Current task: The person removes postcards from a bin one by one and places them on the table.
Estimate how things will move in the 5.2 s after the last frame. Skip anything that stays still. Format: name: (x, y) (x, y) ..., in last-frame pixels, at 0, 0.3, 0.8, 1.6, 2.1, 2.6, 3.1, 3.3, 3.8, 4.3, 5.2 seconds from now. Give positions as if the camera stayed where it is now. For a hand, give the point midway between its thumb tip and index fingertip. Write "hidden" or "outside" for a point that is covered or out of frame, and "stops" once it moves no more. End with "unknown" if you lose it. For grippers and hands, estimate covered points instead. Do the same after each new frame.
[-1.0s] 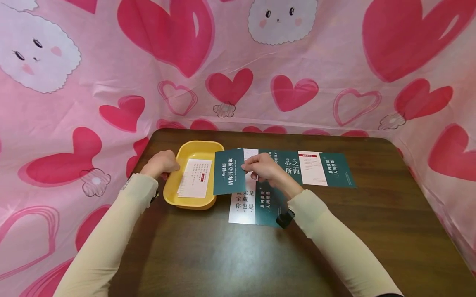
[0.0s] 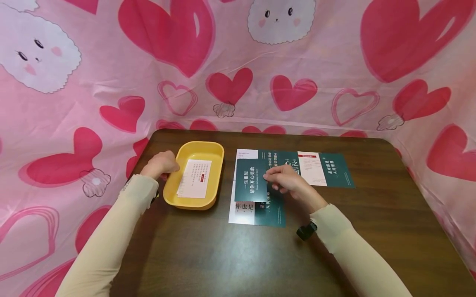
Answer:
dark green postcard with white text: (251, 180) (258, 184) (270, 189) (281, 198) (288, 202) (292, 204) stops
right hand: (264, 178) (271, 181) (282, 186) (294, 196) (301, 202) (306, 203) (307, 205) stops

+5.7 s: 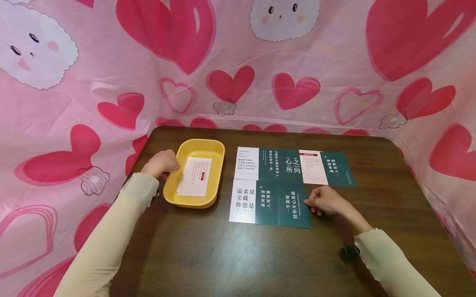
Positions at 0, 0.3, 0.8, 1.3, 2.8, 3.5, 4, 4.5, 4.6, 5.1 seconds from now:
right hand: (309, 207) (309, 206) (310, 206) (310, 206) (308, 196) (277, 170) (254, 147) (225, 123) (221, 119) (203, 117)

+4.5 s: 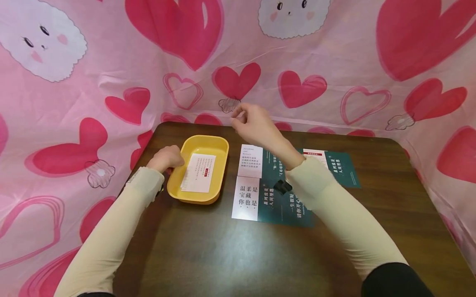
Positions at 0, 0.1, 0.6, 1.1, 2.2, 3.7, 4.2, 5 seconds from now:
right hand: (231, 120) (227, 116) (208, 113) (201, 129) (200, 156) (200, 167) (202, 166) (205, 165)

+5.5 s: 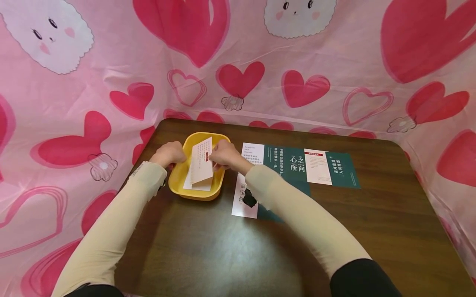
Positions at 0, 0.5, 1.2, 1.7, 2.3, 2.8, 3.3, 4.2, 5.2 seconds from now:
pale pink postcard with red label: (202, 161) (207, 162) (215, 161) (222, 166) (232, 171) (246, 175) (261, 178) (288, 189) (305, 200)
right hand: (210, 160) (216, 161) (226, 160) (232, 165) (244, 170) (259, 175) (274, 179) (301, 191) (319, 203)

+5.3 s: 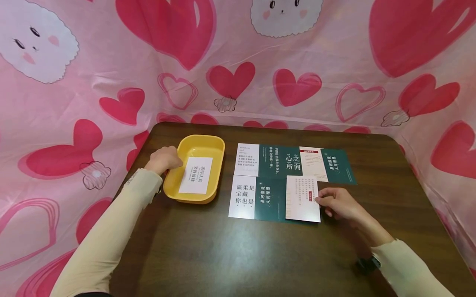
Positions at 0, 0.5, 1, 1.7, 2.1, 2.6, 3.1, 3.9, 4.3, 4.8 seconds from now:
pale pink postcard with red label: (303, 199) (308, 201) (314, 202) (323, 202) stops
right hand: (316, 201) (322, 203) (329, 204) (337, 203) (335, 205) stops

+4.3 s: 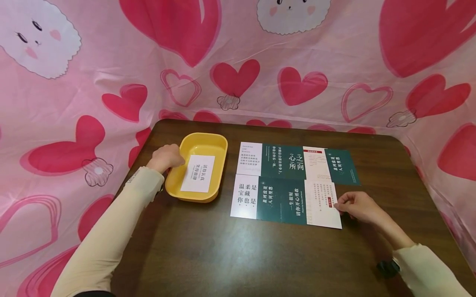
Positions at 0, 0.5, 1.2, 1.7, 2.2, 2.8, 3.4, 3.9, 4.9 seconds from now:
right hand: (339, 209) (339, 209) (339, 209) (339, 209) (339, 209) (339, 209) (339, 210) (339, 210) (306, 187)

